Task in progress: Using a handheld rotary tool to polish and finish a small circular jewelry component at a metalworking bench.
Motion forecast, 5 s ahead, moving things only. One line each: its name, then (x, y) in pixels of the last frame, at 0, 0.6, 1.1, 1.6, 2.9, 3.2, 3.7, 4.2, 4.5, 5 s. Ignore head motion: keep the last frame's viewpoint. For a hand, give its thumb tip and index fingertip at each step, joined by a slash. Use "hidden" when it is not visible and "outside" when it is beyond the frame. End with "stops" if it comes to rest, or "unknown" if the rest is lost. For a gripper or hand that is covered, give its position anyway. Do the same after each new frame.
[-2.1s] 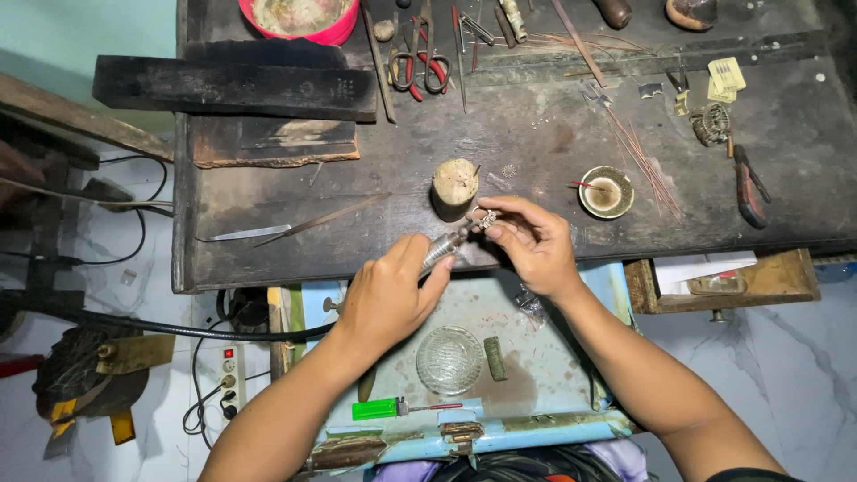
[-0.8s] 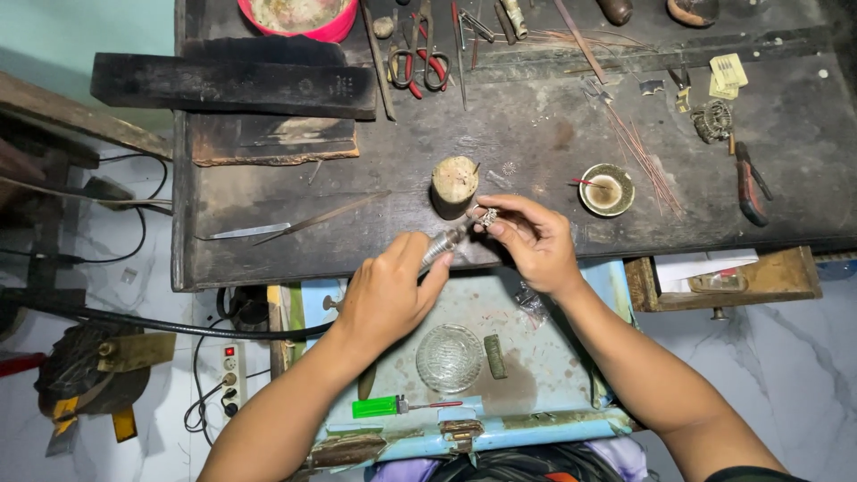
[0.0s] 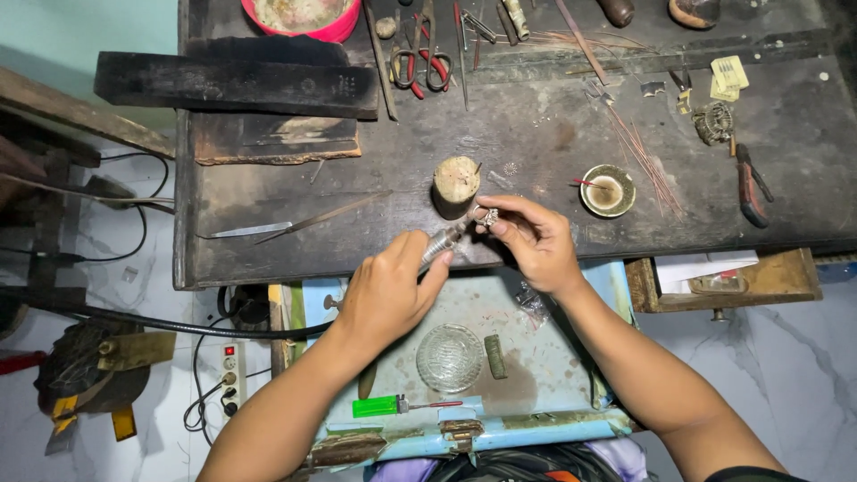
right hand: (488, 221)/(481, 200) (488, 222)/(480, 201) (488, 226)/(486, 198) (489, 223)/(495, 205) (490, 223)/(492, 204) (490, 222)/(493, 207) (488, 222)/(493, 208) (489, 221)/(494, 206) (490, 221)/(494, 204) (493, 220)/(500, 196)

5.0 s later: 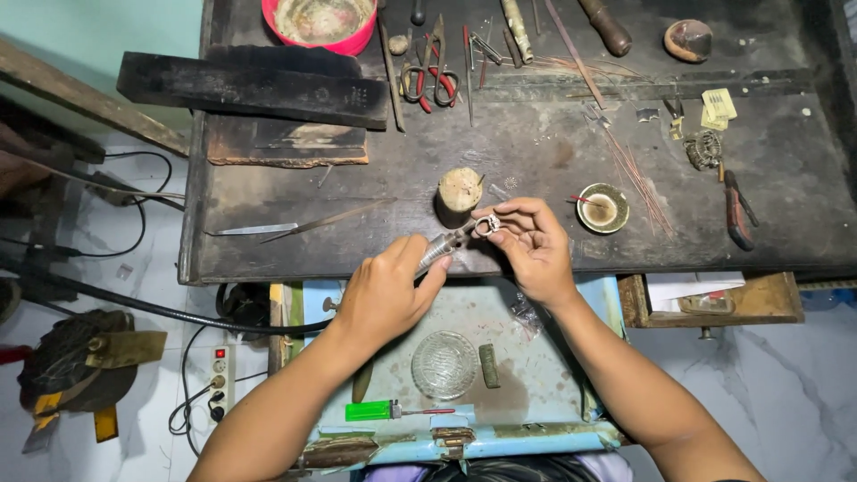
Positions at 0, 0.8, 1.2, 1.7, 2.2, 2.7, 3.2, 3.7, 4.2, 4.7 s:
right hand: (493, 230)/(501, 208) (488, 234)/(493, 213) (490, 233)/(492, 211) (489, 233)/(490, 211) stops

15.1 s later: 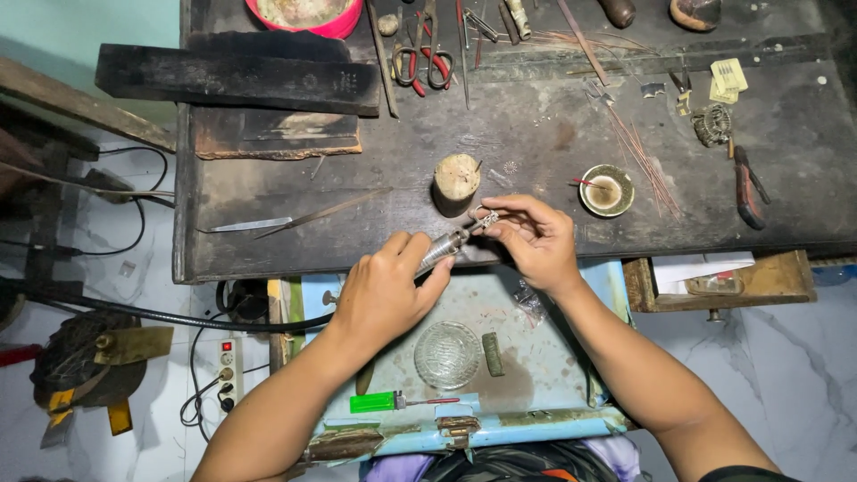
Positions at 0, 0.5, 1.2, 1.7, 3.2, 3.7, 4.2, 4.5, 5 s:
silver rotary tool handpiece: (441, 248) (441, 247) (435, 244) (436, 244) (435, 243) (426, 237) (437, 244) (428, 243) (429, 253)
left hand: (449, 263)/(424, 260) (449, 262)/(426, 260) (446, 258)/(424, 259) (447, 257)/(423, 258) (444, 257)/(422, 257) (436, 250)/(413, 252) (447, 258)/(425, 260) (437, 255)/(416, 259) (438, 263)/(419, 269)

